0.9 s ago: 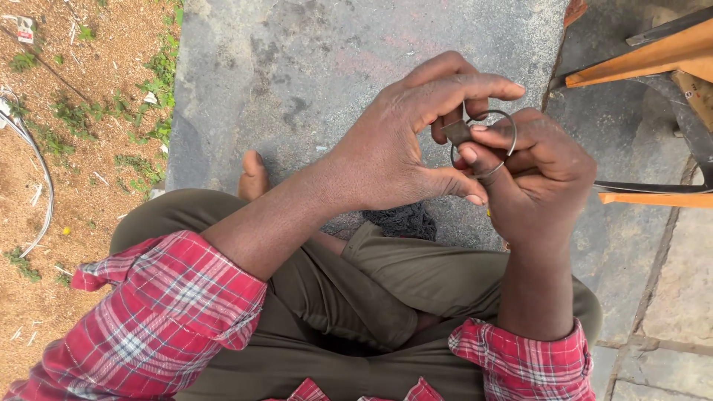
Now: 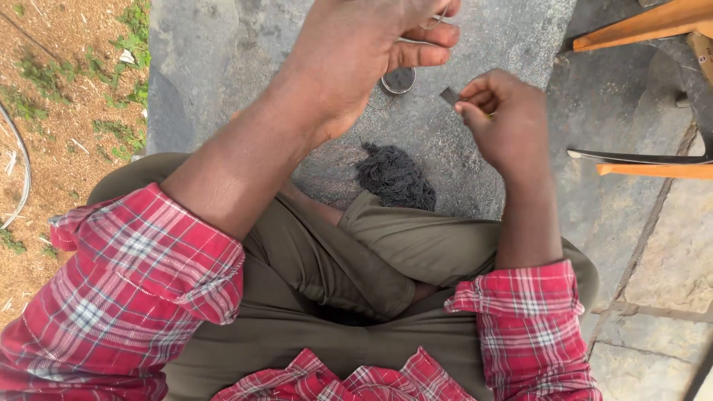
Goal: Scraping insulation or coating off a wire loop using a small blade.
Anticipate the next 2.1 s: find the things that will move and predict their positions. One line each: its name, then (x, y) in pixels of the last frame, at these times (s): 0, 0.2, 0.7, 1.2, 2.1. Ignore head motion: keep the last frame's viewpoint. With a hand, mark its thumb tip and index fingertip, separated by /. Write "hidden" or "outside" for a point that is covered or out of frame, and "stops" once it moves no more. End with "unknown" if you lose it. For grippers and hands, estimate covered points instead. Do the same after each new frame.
thin metal wire loop: (426, 22) (422, 27) (453, 25) (479, 84) (473, 44)
dark stringy cotton rag: (396, 176) (396, 176) (454, 96) (519, 93) (487, 81)
left hand: (453, 16)/(439, 15) outside/(445, 8) (449, 47)/(450, 19) (440, 87)/(472, 59) (449, 42)/(453, 40)
right hand: (458, 107)/(465, 96) (427, 105)/(438, 89) (489, 88)/(490, 69) (483, 82)/(486, 88) (470, 72)/(463, 70)

